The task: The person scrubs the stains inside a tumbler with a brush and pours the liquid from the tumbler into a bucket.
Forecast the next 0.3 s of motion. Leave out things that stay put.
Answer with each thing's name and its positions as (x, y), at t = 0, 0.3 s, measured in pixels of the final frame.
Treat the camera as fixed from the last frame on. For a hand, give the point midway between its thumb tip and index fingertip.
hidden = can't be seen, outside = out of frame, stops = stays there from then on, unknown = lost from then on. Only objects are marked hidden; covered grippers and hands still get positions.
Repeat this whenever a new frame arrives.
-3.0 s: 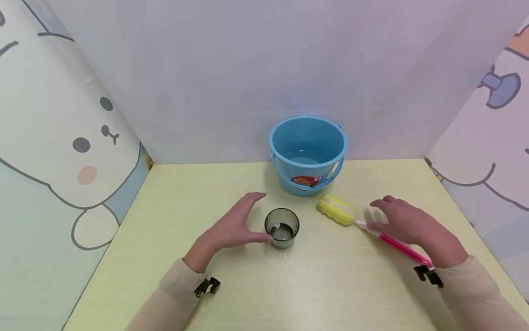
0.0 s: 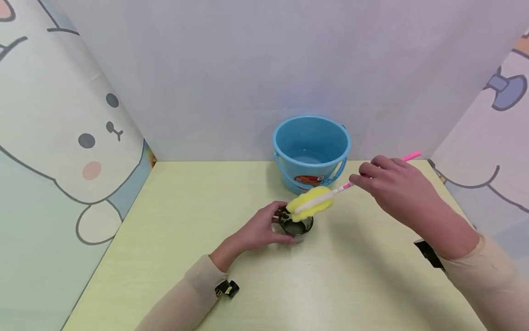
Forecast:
yellow sponge brush with pink handle: (344, 188) (333, 190)
right hand: (367, 189) (352, 187)

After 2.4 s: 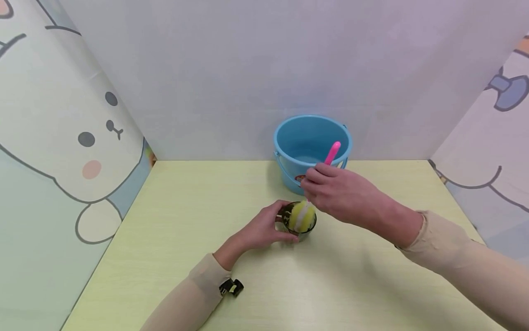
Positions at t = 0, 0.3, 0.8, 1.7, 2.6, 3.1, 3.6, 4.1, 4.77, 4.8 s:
right hand: (321, 192) (321, 197) (319, 199) (321, 196) (328, 201) (326, 197) (327, 196) (332, 195) (331, 201) (331, 201)

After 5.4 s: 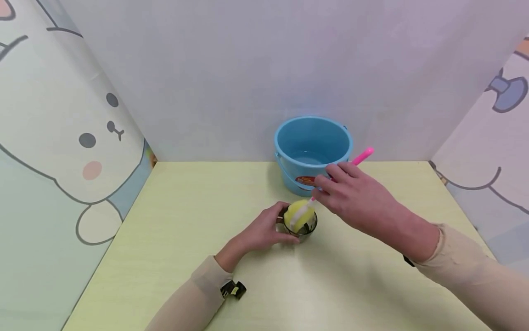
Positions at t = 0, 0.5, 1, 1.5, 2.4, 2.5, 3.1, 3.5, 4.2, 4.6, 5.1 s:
yellow sponge brush with pink handle: (315, 197) (319, 193) (325, 194) (328, 197) (320, 195) (320, 195) (324, 188) (329, 189) (335, 195) (331, 198) (325, 196)
right hand: (330, 200) (334, 194) (343, 195) (345, 200) (336, 199) (336, 199) (340, 191) (345, 190) (351, 195) (344, 199) (339, 197)

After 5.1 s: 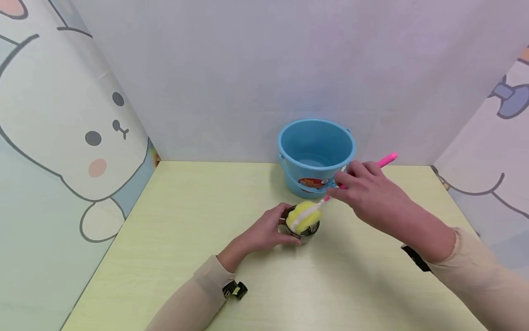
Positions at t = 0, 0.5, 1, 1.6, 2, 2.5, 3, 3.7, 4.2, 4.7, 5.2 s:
yellow sponge brush with pink handle: (327, 198) (328, 195) (338, 195) (351, 198) (359, 201) (363, 208) (366, 206) (375, 205) (379, 210) (376, 217) (372, 222)
right hand: (341, 199) (343, 197) (355, 199) (368, 204) (374, 207) (377, 213) (381, 213) (390, 213) (392, 216) (389, 224) (386, 228)

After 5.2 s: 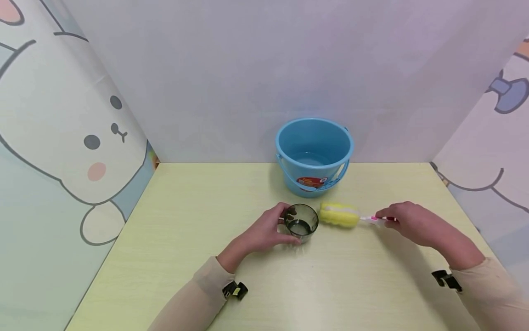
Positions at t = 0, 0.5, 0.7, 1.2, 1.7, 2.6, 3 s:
right hand: (386, 226) (383, 229) (383, 230) (382, 233) (379, 220) (368, 158) (363, 141)

